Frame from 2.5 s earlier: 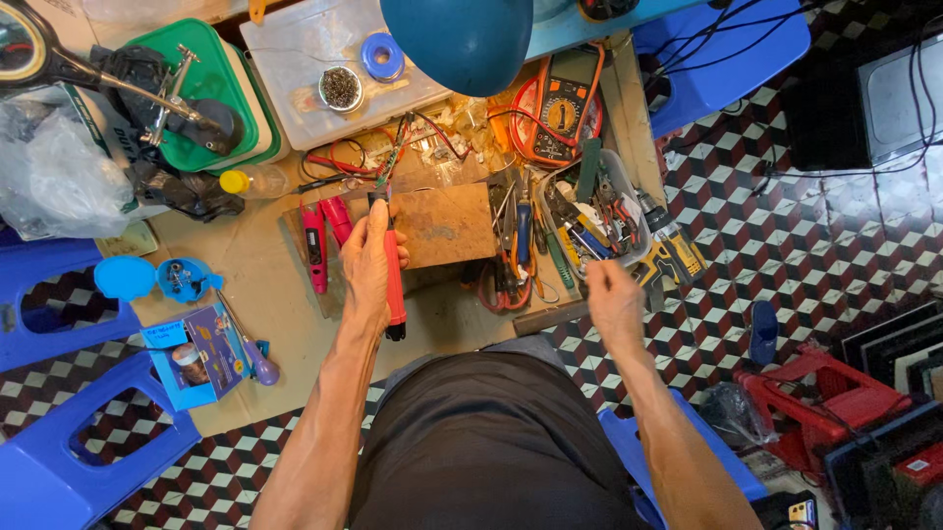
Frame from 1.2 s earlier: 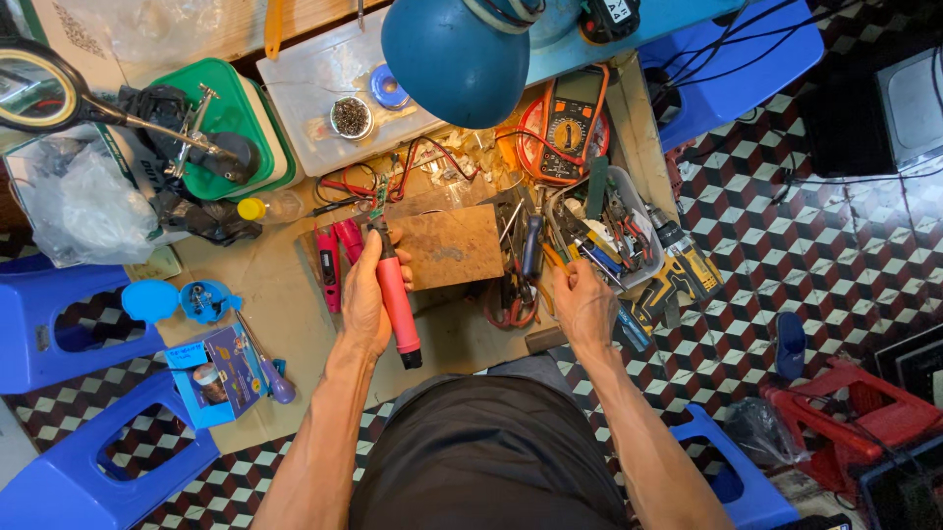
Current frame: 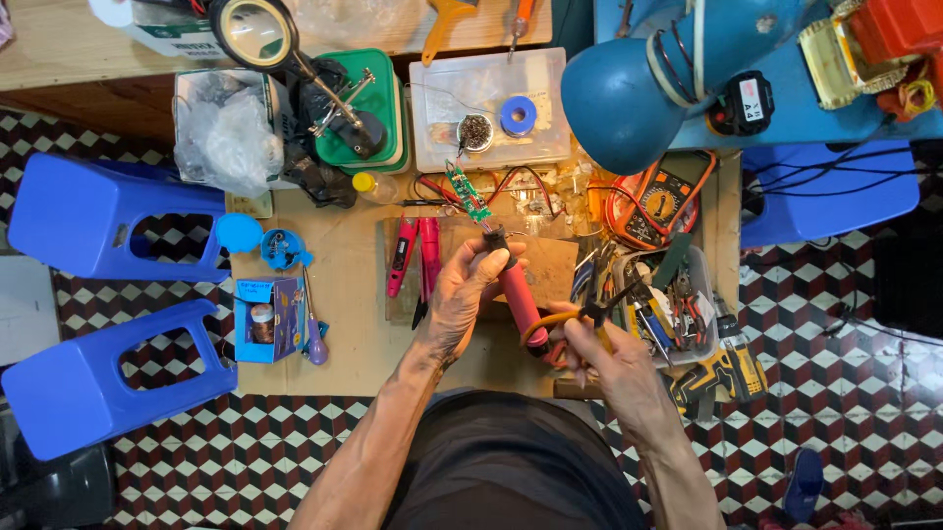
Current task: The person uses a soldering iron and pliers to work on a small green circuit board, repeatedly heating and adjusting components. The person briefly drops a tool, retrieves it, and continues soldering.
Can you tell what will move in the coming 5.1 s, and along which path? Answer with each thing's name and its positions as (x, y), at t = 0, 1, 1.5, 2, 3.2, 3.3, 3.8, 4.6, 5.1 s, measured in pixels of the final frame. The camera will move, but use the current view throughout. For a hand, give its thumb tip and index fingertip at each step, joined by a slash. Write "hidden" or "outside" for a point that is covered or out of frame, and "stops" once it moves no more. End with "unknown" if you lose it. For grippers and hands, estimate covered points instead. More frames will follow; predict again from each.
pink hair straightener with exposed circuit board: (516, 290) (511, 289) (507, 283) (518, 283) (500, 326) (498, 330) (487, 329) (306, 339) (309, 329)
yellow-handled needle-nose pliers: (581, 317) (520, 272) (530, 277) (539, 293) (567, 300) (564, 302) (559, 304) stops
small metal pin: hidden hidden hidden hidden (540, 256) (535, 259) (516, 262) hidden hidden
left hand: (496, 256)/(505, 244) (490, 264)/(489, 244) (498, 263)/(497, 247) (508, 254)/(515, 246) (531, 274)/(535, 262) (530, 275)/(533, 262) (504, 269)/(510, 266) (264, 277)/(274, 287) (270, 256)/(291, 272)
right hand: (573, 326)/(556, 322) (529, 293)/(537, 286) (533, 304)/(546, 303) (531, 305)/(550, 315) (559, 309)/(582, 329) (557, 310)/(579, 328) (554, 316)/(556, 336) (567, 312)/(564, 326) (561, 317)/(572, 329)

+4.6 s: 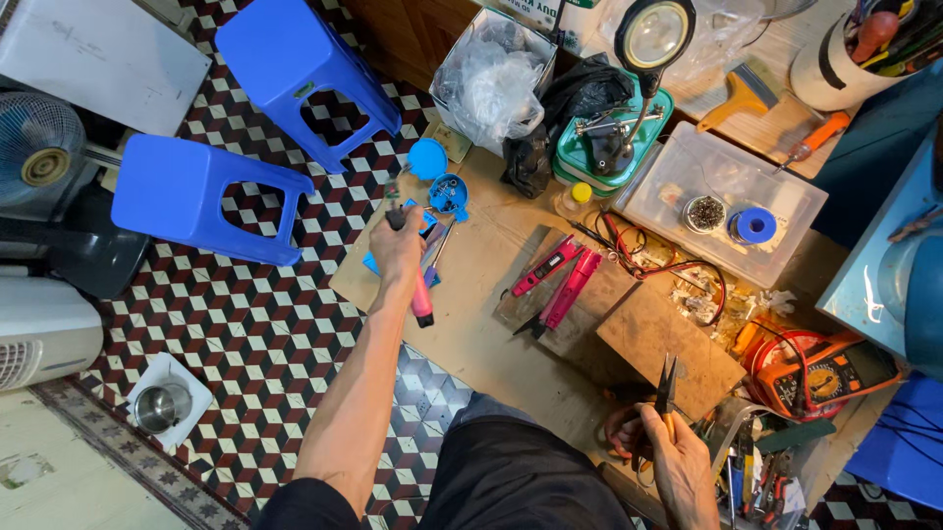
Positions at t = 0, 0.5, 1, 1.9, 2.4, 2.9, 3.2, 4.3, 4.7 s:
pink hair straightener with exposed circuit board: (414, 277) (430, 272) (616, 380) (639, 365) (639, 349) (659, 342) (658, 342) (647, 359) (635, 353)
yellow-handled needle-nose pliers: (666, 403) (663, 407) (744, 439) (744, 452) stops
left hand: (420, 205)/(419, 218) (445, 193)/(446, 216) (658, 287)/(678, 322) (655, 353)/(652, 352) (641, 349)/(646, 329) (629, 340)/(641, 315) (640, 337)/(642, 315) (637, 328)/(651, 332) (630, 327)/(644, 325)
right hand: (652, 409)/(635, 418) (647, 411)/(645, 426) (729, 423)/(744, 436) (639, 382)/(624, 375) (672, 387)/(661, 367) (673, 387)/(667, 366) (669, 379)/(665, 360) (644, 388)/(663, 357) (668, 382)/(654, 363)

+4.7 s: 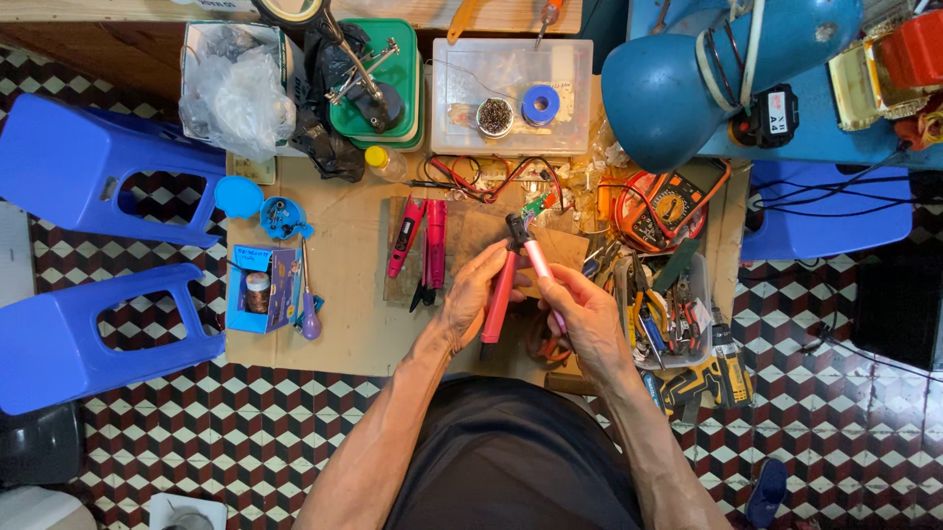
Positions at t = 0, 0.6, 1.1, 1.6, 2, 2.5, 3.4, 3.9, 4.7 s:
pink hair straightener with exposed circuit board: (517, 271) (520, 265) (518, 268) (533, 267) (539, 274) (538, 273) (558, 276) (561, 279) (572, 303)
left hand: (500, 252)/(519, 240) (512, 267)/(519, 237) (506, 259)/(517, 231) (514, 263)/(519, 243) (517, 275)/(518, 254) (517, 273)/(521, 253) (545, 294)/(547, 269) (546, 293)/(542, 269) (586, 266)/(575, 244)
right hand: (548, 283)/(537, 271) (566, 287)/(556, 266) (547, 305)/(546, 277) (557, 303)/(556, 274) (558, 303)/(556, 270) (559, 304)/(556, 271) (596, 257)/(593, 249) (592, 285)/(603, 274) (597, 268)/(567, 265)

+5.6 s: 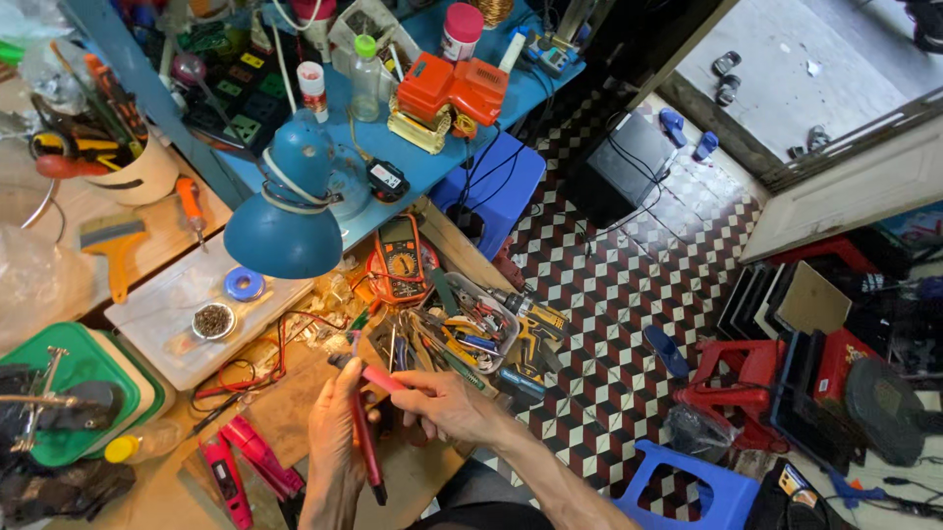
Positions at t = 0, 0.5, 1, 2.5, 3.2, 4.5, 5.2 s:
pink hair straightener with exposed circuit board: (364, 405) (355, 387) (333, 386) (297, 390) (297, 372) (316, 373) (352, 382)
left hand: (350, 366)/(358, 373) (313, 379)/(321, 377) (288, 389)/(305, 397) (236, 393)/(259, 401) (221, 399)/(238, 381) (272, 396)/(279, 373) (316, 369)/(301, 348)
right hand: (399, 398)/(391, 383) (438, 325)/(422, 324) (390, 301)/(383, 316) (363, 307)/(350, 325) (368, 310)/(348, 308) (394, 289)/(384, 294) (409, 351)/(395, 356)

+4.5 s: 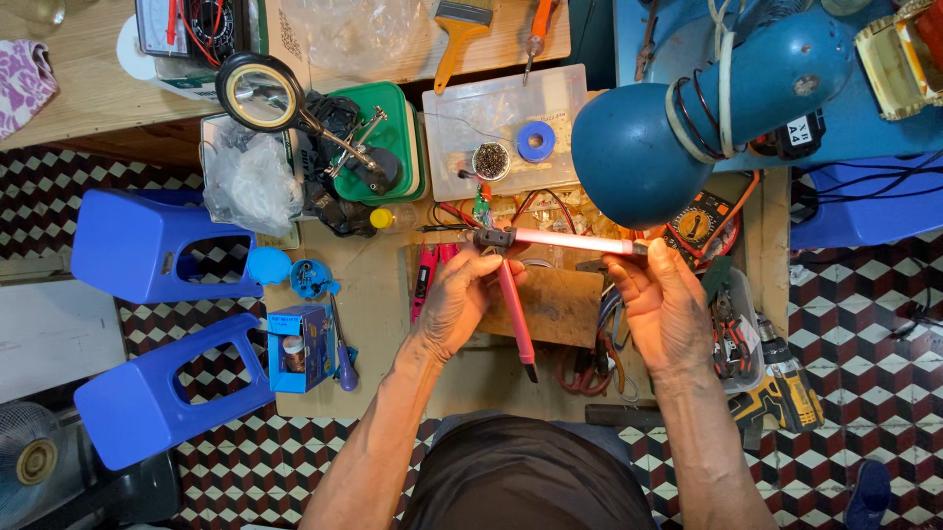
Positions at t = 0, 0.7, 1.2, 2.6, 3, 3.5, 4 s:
pink hair straightener with exposed circuit board: (533, 265) (553, 294) (588, 290) (575, 318) (572, 320) (552, 295) (556, 300)
left hand: (491, 260)/(506, 239) (539, 271)/(538, 235) (542, 247)/(547, 237) (567, 264)/(554, 231) (574, 272)/(556, 235) (548, 258)/(535, 229) (535, 259)/(548, 236)
right hand: (662, 246)/(646, 240) (619, 304)/(600, 294) (586, 321)/(601, 284) (605, 313)/(576, 330) (606, 314)/(580, 337) (605, 313)/(594, 346) (637, 306)/(613, 332)

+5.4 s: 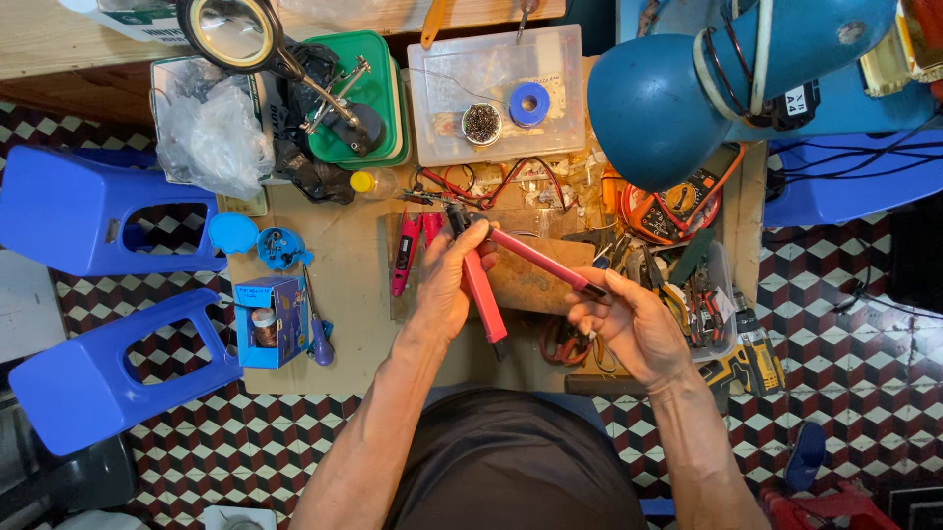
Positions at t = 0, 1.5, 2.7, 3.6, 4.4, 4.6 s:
pink hair straightener with exposed circuit board: (504, 269) (500, 271) (520, 270) (502, 263) (476, 251) (477, 250)
left hand: (480, 228)/(479, 224) (456, 242)/(459, 228) (475, 271)/(481, 259) (509, 212)/(501, 214) (490, 201)/(485, 215) (493, 201)/(488, 212)
right hand: (616, 273)/(578, 274) (599, 272)/(578, 255) (586, 283)/(583, 260) (714, 329)/(693, 332) (565, 304)/(580, 280) (584, 281)/(577, 259)

